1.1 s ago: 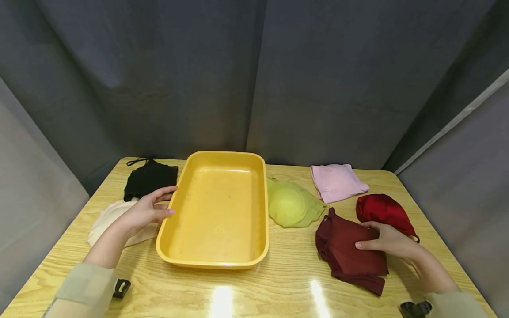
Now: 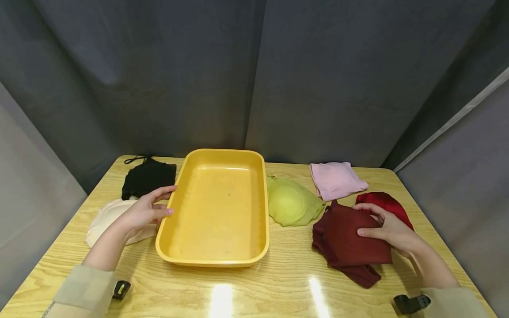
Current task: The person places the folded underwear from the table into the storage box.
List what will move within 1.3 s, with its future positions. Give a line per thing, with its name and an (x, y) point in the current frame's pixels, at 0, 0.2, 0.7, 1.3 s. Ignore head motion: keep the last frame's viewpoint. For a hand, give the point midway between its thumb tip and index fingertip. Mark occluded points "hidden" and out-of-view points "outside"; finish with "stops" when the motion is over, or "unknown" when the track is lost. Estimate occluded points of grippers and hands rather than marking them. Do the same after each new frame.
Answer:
maroon folded bra: (351, 239) (350, 238) (350, 235) (351, 224)
right hand: (360, 216) (359, 216) (361, 213) (362, 201)

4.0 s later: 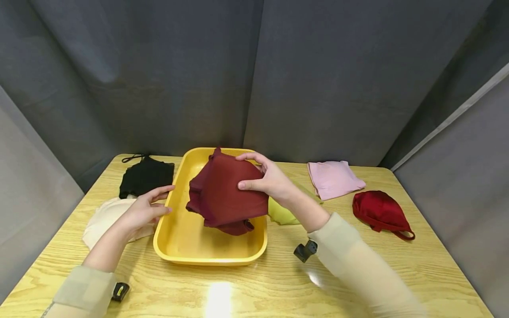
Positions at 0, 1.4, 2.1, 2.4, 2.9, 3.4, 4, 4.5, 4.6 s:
maroon folded bra: (227, 192) (215, 229) stops
right hand: (245, 172) (223, 216) (224, 220) (224, 220) (224, 217) (229, 211) (246, 197) (264, 189) (268, 187)

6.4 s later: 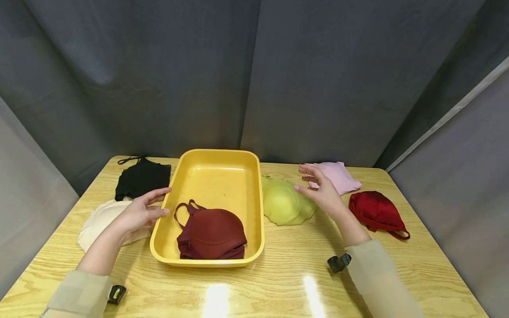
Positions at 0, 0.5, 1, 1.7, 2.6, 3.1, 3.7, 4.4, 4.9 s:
right hand: (304, 176) (301, 182) (296, 185) (294, 187) (289, 193) (289, 191) (289, 191) (289, 189) (294, 182)

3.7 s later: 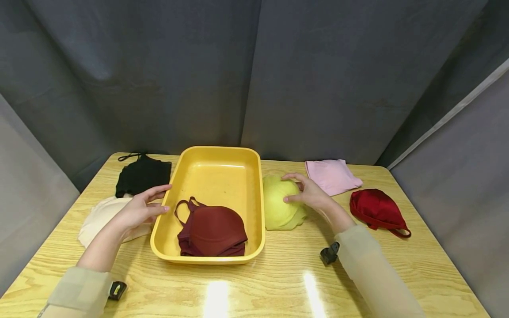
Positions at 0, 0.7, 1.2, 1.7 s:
lime green folded bra: (283, 201) (285, 199) (288, 194) (289, 185)
right hand: (290, 189) (290, 187) (295, 179) (298, 172)

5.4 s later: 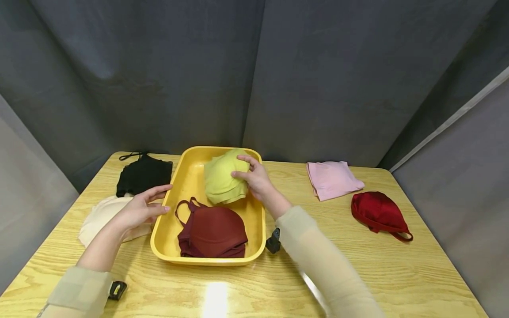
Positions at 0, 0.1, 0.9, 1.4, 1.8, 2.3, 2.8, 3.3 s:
right hand: (242, 165) (241, 167) (239, 174) (240, 176) (237, 177) (237, 174) (240, 167) (248, 160)

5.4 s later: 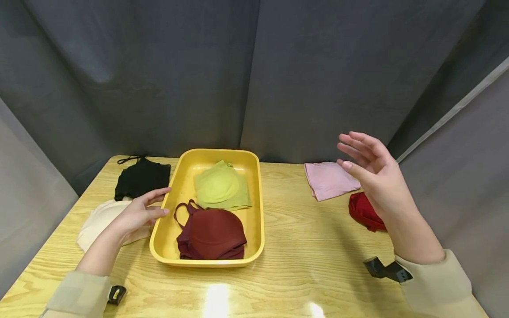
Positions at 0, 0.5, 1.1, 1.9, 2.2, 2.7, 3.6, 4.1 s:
right hand: (351, 150) (376, 158) (395, 170) (399, 183) (396, 186) (389, 193) (384, 196) (384, 196)

